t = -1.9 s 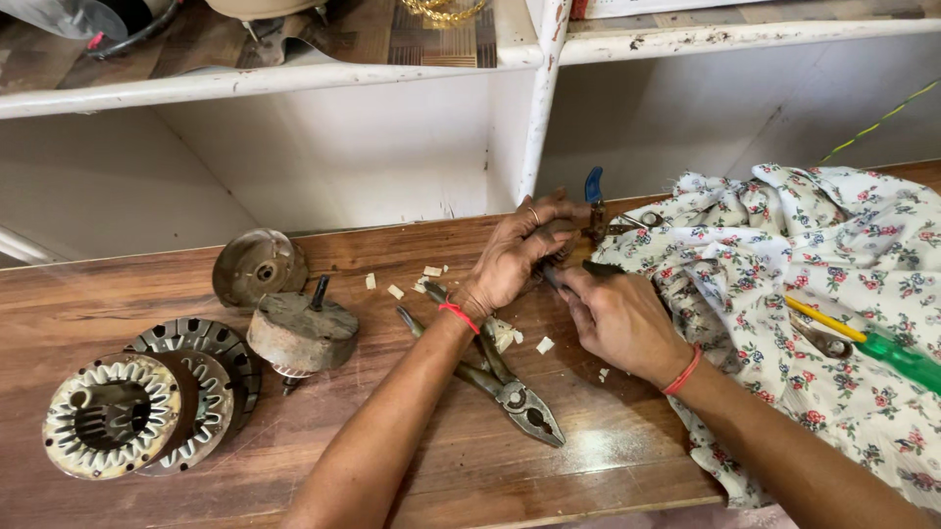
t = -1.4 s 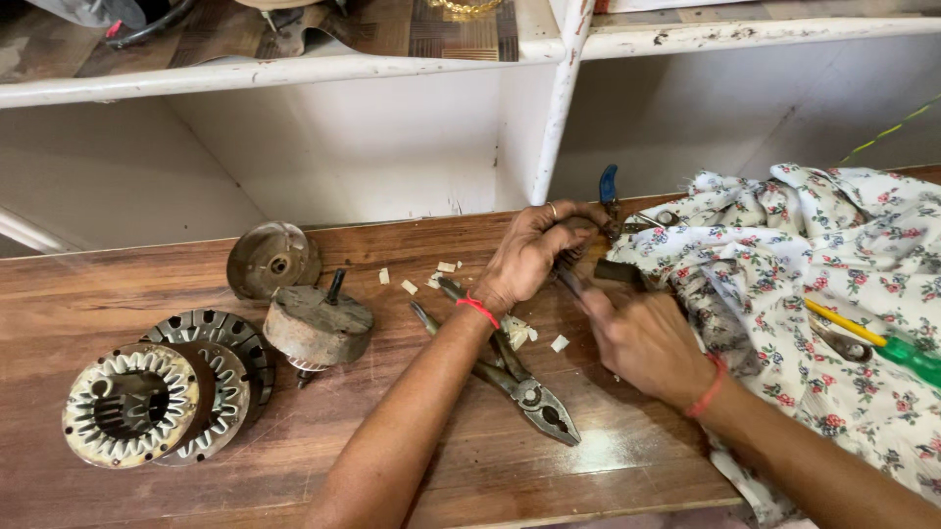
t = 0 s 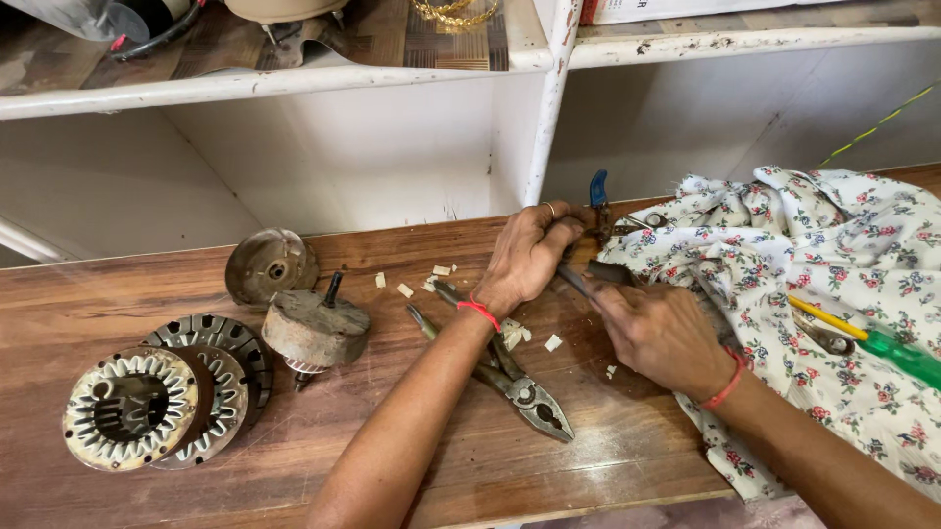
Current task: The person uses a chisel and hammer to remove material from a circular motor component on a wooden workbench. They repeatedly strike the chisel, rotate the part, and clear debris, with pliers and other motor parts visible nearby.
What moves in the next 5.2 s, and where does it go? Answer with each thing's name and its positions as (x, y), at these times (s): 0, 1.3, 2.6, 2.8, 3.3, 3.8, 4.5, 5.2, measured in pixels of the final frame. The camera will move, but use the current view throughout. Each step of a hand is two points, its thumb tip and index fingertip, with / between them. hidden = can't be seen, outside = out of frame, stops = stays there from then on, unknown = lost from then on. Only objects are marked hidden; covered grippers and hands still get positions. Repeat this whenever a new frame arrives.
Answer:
left hand: (568, 229)/(578, 223) (573, 235)/(598, 227) (574, 234)/(596, 226) (575, 234)/(596, 227) (574, 234)/(594, 227) (570, 228)/(591, 222) (577, 224)/(581, 217) (574, 226)/(592, 224)
right hand: (604, 305)/(596, 289) (590, 310)/(590, 301) (609, 304)/(603, 281) (611, 305)/(602, 282) (616, 299)/(594, 274) (628, 307)/(601, 294) (612, 298)/(599, 272) (604, 306)/(588, 278)

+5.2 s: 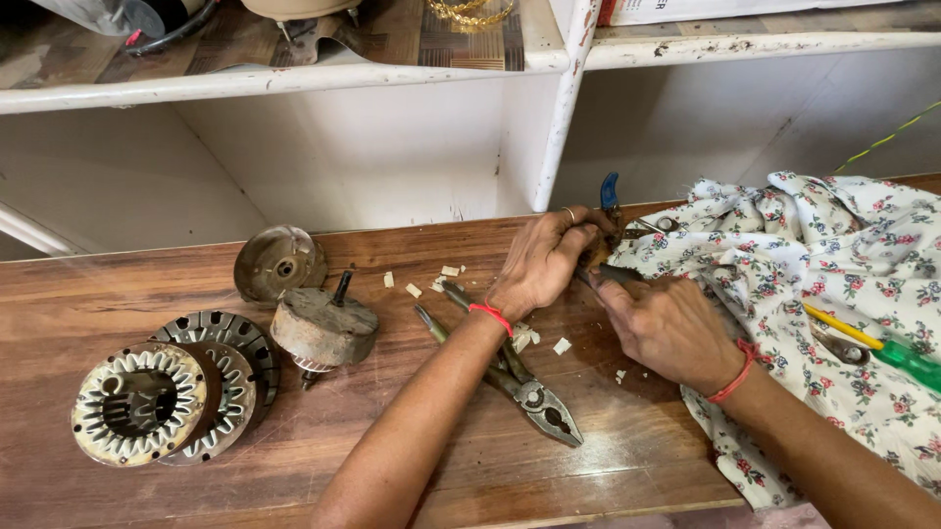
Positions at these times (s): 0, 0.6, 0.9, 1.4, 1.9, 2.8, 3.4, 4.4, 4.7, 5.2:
rusty slotted stator ring: (590, 250) (593, 249) (594, 241) (571, 242) (580, 246) stops
left hand: (586, 227)/(604, 226) (589, 229)/(603, 225) (593, 246)/(605, 196) (564, 243)/(599, 220) (576, 238)/(598, 230) (570, 236)/(600, 224) (569, 233)/(598, 224) (578, 225)/(598, 218) stops
right hand: (615, 308)/(599, 280) (621, 311)/(612, 294) (612, 311)/(602, 288) (612, 326)/(609, 310) (608, 307)/(609, 293) (601, 305)/(595, 295) (639, 324)/(636, 306) (612, 302)/(595, 278) (633, 322)/(638, 312) (609, 291)/(593, 271)

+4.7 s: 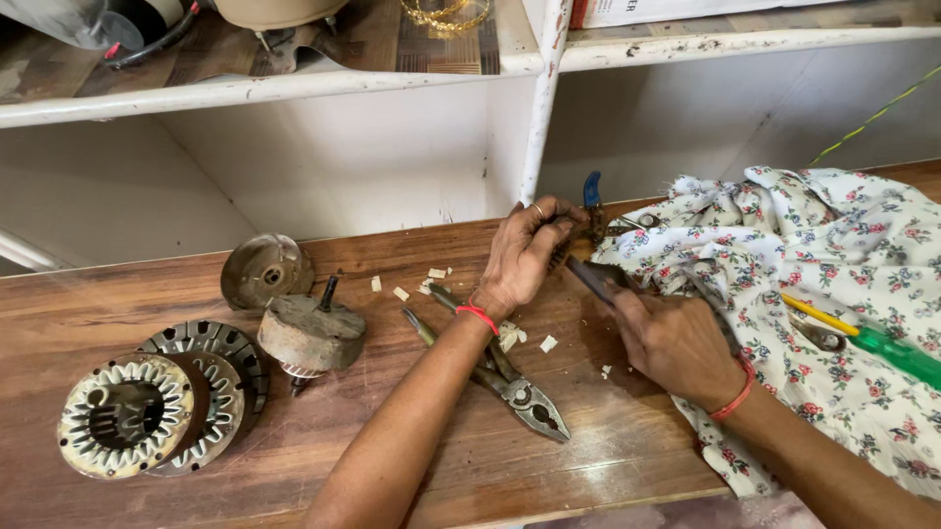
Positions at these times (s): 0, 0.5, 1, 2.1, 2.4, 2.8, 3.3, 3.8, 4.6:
rusty slotted stator ring: (563, 241) (566, 240) (525, 242) (537, 246) (543, 247) (562, 237) (555, 245) (565, 244) (564, 240)
flat metal file: (593, 282) (569, 271) (613, 312) (630, 329) hidden hidden hidden hidden hidden
dark piece of sandpaper: (610, 273) (610, 273) (610, 273) (586, 261) (579, 258) (566, 259) stops
left hand: (563, 224)/(579, 219) (561, 221)/(576, 216) (530, 219)/(541, 201) (523, 209)/(540, 195) (536, 214)/(550, 201) (559, 220)/(567, 208) (555, 224)/(573, 220) stops
right hand: (621, 318)/(625, 308) (596, 288)/(580, 269) (629, 320)/(643, 308) (585, 258)/(583, 256) (562, 285)/(569, 249) (565, 281)/(563, 267) (590, 304)/(552, 273) (598, 307)/(563, 278) (585, 317)/(566, 283)

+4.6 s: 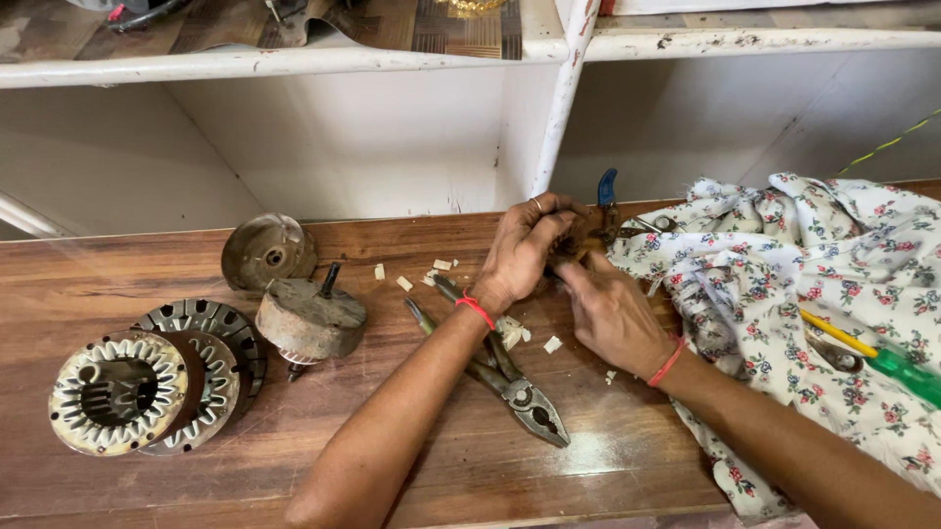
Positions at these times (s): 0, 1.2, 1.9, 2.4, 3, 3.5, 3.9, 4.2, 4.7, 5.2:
left hand: (566, 217)/(583, 213) (558, 225)/(584, 214) (553, 221)/(578, 211) (558, 219)/(582, 210) (563, 219)/(580, 207) (563, 218)/(580, 207) (565, 213)/(579, 205) (563, 212)/(576, 204) (564, 212)/(571, 209) (567, 208)/(591, 185)
right hand: (588, 315)/(570, 279) (587, 305)/(552, 270) (579, 288)/(552, 266) (593, 284)/(580, 264) (573, 295)/(565, 269) (578, 300)/(579, 294) (574, 298)/(573, 278) (589, 285)/(583, 268) (588, 292)/(587, 277) (589, 284)/(576, 256)

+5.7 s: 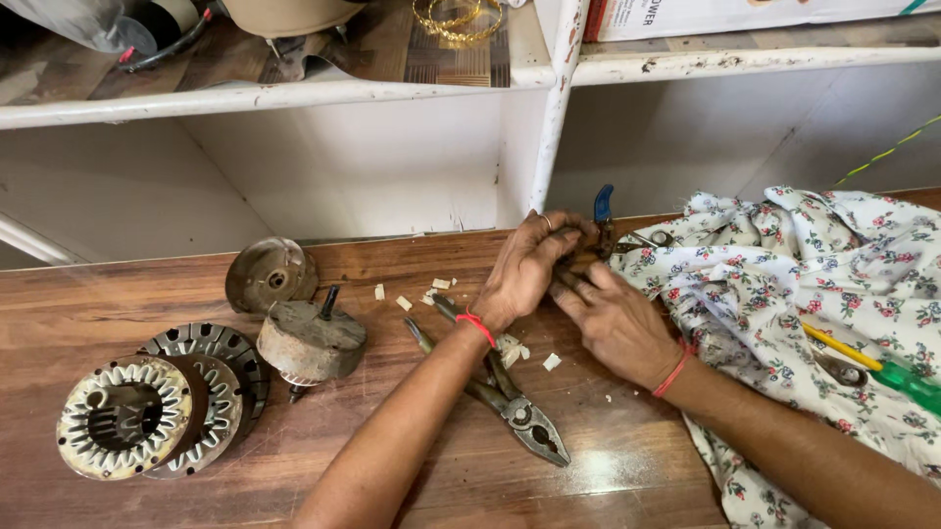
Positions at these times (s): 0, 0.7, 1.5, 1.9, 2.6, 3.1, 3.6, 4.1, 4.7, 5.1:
dark piece of sandpaper: (568, 272) (566, 272) (581, 270) (575, 264) (566, 279) (568, 278) (559, 294) (583, 277) (577, 284) (580, 266)
right hand: (594, 309)/(561, 277) (590, 312)/(554, 282) (605, 316)/(574, 281) (588, 308)/(573, 281) (577, 307)/(579, 313) (567, 299)/(583, 304) (568, 314)/(561, 300) (604, 317)/(598, 282) (582, 310)/(579, 299) (598, 291)/(596, 282)

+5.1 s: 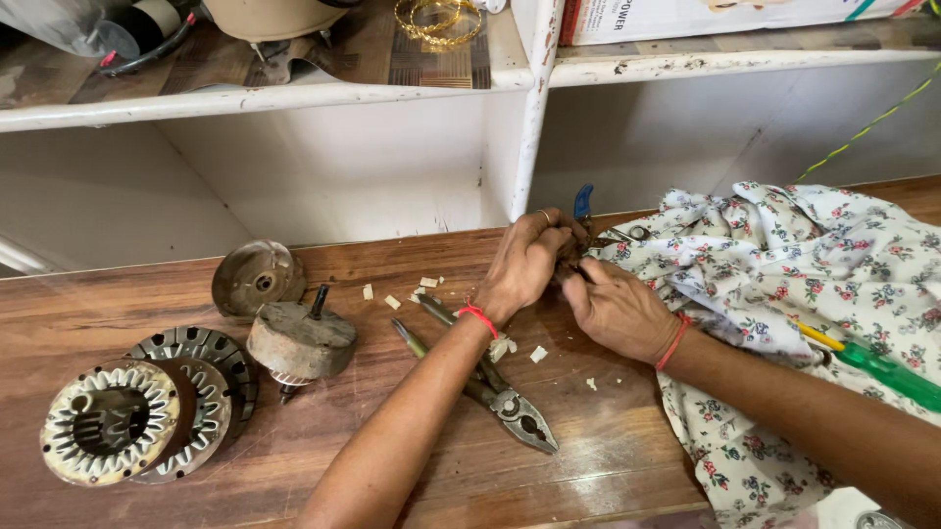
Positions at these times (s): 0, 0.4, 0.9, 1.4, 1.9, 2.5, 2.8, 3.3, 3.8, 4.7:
rusty slotted stator ring: (568, 250) (575, 251) (580, 251) (572, 255) (578, 250) (572, 245) (528, 258) (544, 263) stops
dark piece of sandpaper: (573, 269) (578, 270) (572, 288) (569, 289) (574, 286) (566, 289) (535, 274) (551, 270) (552, 278) (549, 287)
left hand: (565, 231)/(580, 238) (565, 230)/(580, 237) (563, 231)/(583, 234) (567, 230)/(587, 237) (571, 229)/(590, 238) (573, 244)/(585, 225) (552, 222)/(561, 220) (551, 230)/(570, 228) stops
right hand: (591, 293)/(590, 284) (596, 305)/(573, 273) (586, 309)/(577, 289) (576, 309)/(567, 290) (576, 316)/(571, 294) (567, 314)/(566, 297) (572, 310)/(565, 281) (579, 297)/(548, 277) (559, 305)/(544, 288) (557, 308)/(542, 285)

